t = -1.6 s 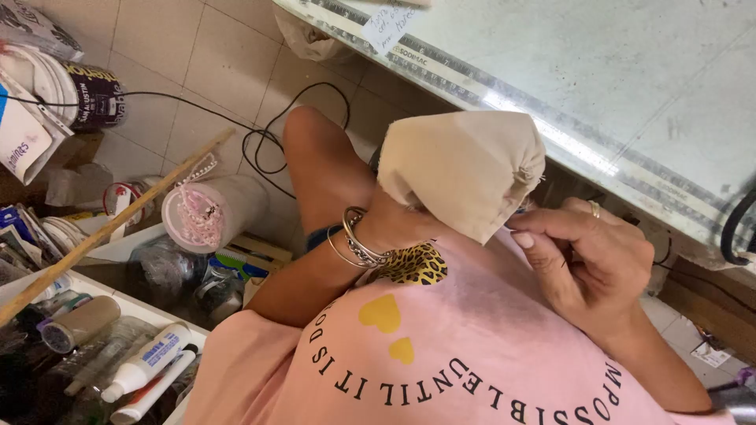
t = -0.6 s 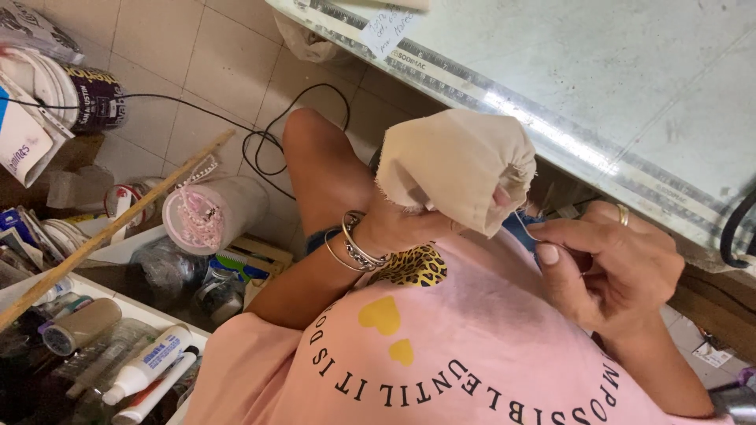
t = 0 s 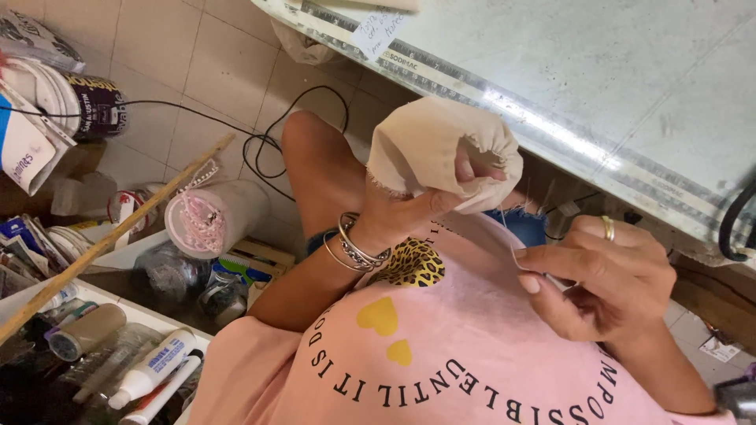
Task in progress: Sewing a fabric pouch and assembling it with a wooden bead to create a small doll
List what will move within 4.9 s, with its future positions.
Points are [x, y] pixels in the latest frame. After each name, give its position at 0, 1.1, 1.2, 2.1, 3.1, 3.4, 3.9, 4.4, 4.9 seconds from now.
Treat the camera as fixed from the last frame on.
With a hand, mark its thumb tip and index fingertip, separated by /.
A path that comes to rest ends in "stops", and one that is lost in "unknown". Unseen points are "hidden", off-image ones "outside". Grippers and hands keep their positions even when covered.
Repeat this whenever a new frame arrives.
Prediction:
cream fabric pouch: [444, 149] [452, 149] [445, 159] [471, 190] [496, 173] [501, 187] [472, 168] [483, 170] [449, 163]
sewing needle with white thread: [512, 246] [530, 234] [500, 227] [520, 208] hidden hidden hidden hidden [565, 211]
left hand: [460, 196]/[452, 125] [458, 167]/[462, 156] [427, 136]/[485, 156] [359, 266]/[441, 170] [485, 227]/[488, 217] [465, 250]/[482, 209] [505, 211]/[516, 163] [499, 215]/[515, 173] [462, 199]/[480, 158]
right hand: [527, 260]/[528, 252] [523, 237]/[538, 215] [515, 244]/[522, 210] [523, 215]/[533, 216] [587, 193]/[587, 196] [617, 194]/[617, 197] [539, 197]/[561, 201] [547, 203]/[553, 207] [591, 200]/[596, 196]

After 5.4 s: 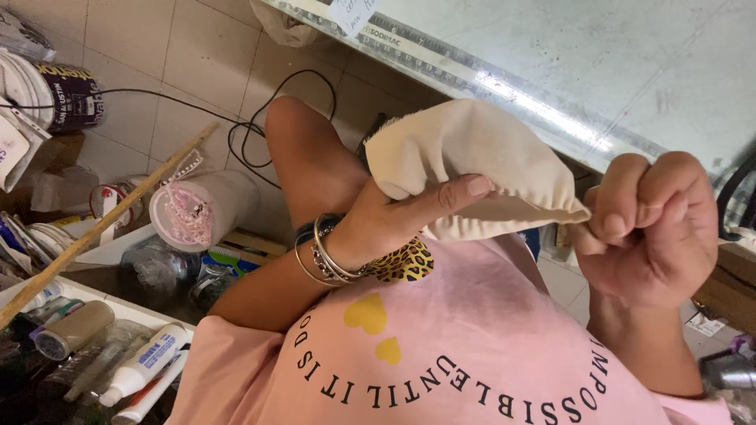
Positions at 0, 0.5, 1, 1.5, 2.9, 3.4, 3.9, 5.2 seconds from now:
cream fabric pouch: [475, 163] [466, 176] [448, 170] [448, 177] [450, 187] [460, 188] [453, 165] [439, 182]
sewing needle with white thread: [569, 208] [580, 219] [570, 210] [563, 205] hidden hidden [650, 218] hidden
left hand: [471, 193]/[488, 177] [484, 211]/[489, 184] [452, 195]/[466, 191] [481, 210]/[497, 202] [469, 224]/[479, 192] [475, 231]/[473, 195] [480, 205]/[484, 170] [471, 235]/[479, 172]
right hand: [675, 200]/[650, 220] [680, 219]/[650, 231] [700, 203]/[669, 225] [674, 201]/[652, 213] unknown

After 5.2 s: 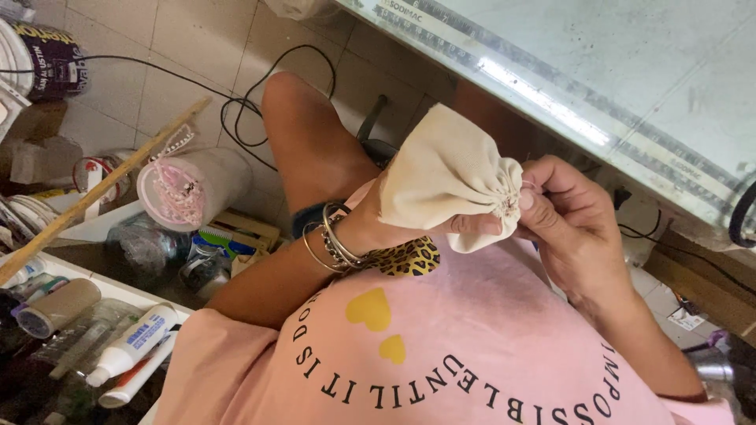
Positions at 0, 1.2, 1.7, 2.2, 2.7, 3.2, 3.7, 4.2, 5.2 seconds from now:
cream fabric pouch: [451, 177] [458, 147] [466, 128] [508, 146] [506, 160] [471, 157] [636, 135] [510, 107] [540, 219]
sewing needle with white thread: hidden [558, 206] [574, 169] [637, 176] [630, 205] [616, 173] [673, 168] outside hidden
left hand: [484, 237]/[498, 169] [471, 199]/[485, 141] [463, 173]/[469, 147] [427, 135]/[443, 120] [475, 240]/[515, 158] [451, 221]/[484, 154] [683, 186]/[614, 191] [493, 114]/[515, 84] [450, 181]/[474, 174]
right hand: [523, 200]/[516, 195] [569, 183]/[632, 159] [616, 170]/[606, 170] [689, 171]/[668, 184] [673, 216]/[648, 218] [667, 154]/[659, 186] outside/[718, 163] outside outside

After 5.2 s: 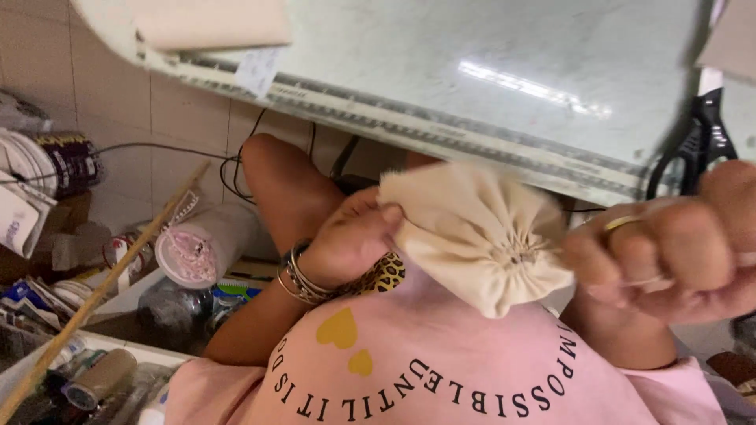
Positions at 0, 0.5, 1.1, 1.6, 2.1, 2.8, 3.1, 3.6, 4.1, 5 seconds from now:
cream fabric pouch: [478, 234] [502, 248] [458, 226] [467, 232] [466, 253] [430, 193] [447, 247] [440, 230] [469, 169] [435, 176]
sewing needle with white thread: hidden hidden hidden [484, 265] [531, 244] [505, 212] [524, 214] hidden hidden [475, 207]
left hand: [391, 217]/[412, 206] [394, 237]/[409, 216] [475, 308]/[461, 261] [481, 269]/[467, 256] [461, 258]/[453, 260] [455, 200]/[451, 195] [488, 257]/[463, 227] [439, 201]/[441, 196] [451, 248]/[439, 196] [449, 223]/[418, 191]
right hand: outside/[742, 262] [715, 293]/[753, 294] [625, 277]/[589, 280] [560, 285]/[566, 253] [657, 238]/[639, 232] [610, 211]/[605, 201] [638, 195]/[623, 194] [469, 236]/[476, 221] [490, 216]/[505, 218] [487, 206]/[483, 201]

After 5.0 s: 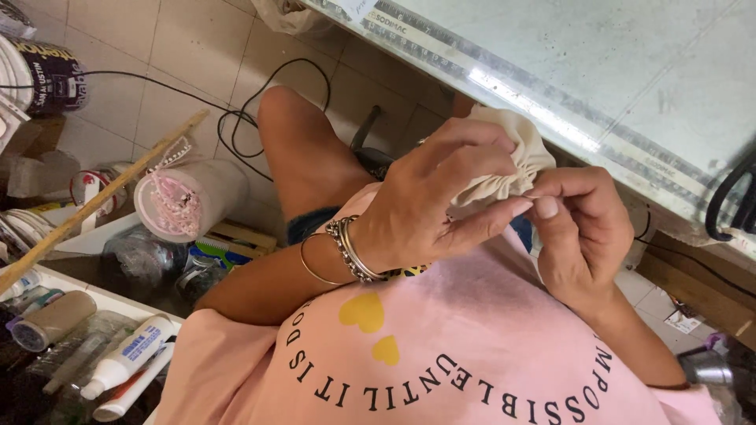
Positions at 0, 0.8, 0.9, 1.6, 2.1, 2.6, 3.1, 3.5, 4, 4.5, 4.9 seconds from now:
cream fabric pouch: [508, 156] [493, 154] [494, 153] [485, 133] [485, 180] [498, 179] [522, 173] [505, 190] [518, 176] [572, 139] [520, 159]
sewing needle with white thread: [532, 198] [519, 216] [522, 216] [550, 228] hidden hidden hidden hidden hidden hidden hidden
left hand: [519, 205]/[509, 162] [509, 193]/[520, 188] [508, 188]/[522, 189] [483, 211]/[471, 219] [422, 160]/[442, 125] [463, 169]/[481, 133] [472, 250]/[498, 199] [444, 222]/[484, 166] [459, 149]/[501, 117] [488, 222]/[484, 214] [493, 174]/[486, 167]
right hand: [546, 199]/[541, 194] [535, 225]/[530, 223] [541, 222]/[539, 221] [515, 216]/[524, 232] [563, 225]/[592, 228] [554, 214]/[580, 224] [594, 180]/[601, 181] [537, 223]/[575, 211] [562, 196]/[586, 183] [635, 179]/[607, 111] [568, 191]/[594, 178]

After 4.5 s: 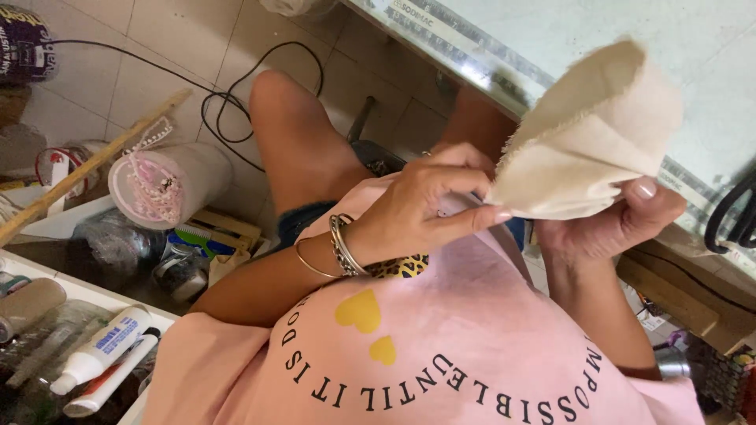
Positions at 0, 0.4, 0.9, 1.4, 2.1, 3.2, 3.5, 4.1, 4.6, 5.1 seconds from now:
cream fabric pouch: [588, 139] [537, 158] [518, 141] [481, 159] [481, 171] [500, 223] [505, 214] [494, 137] [514, 140] [520, 143]
sewing needle with white thread: hidden hidden hidden [539, 204] [531, 224] [538, 199] [534, 200] [521, 210] [525, 214] [551, 194]
left hand: [499, 222]/[494, 213] [511, 174]/[502, 165] [484, 177]/[420, 76] [480, 202]/[490, 172] [472, 209]/[490, 162] [498, 219]/[509, 201] [509, 218]/[508, 203] [501, 199]/[503, 192] [499, 199]/[500, 188] [499, 208]/[512, 194]
right hand: [647, 184]/[619, 113] [583, 194]/[609, 181] [558, 190]/[591, 196] [558, 205]/[551, 197] [512, 226]/[541, 227] [561, 194]/[557, 192] [558, 195]/[554, 193] [539, 225]/[537, 233] [544, 235]/[544, 234] [580, 192]/[574, 197]

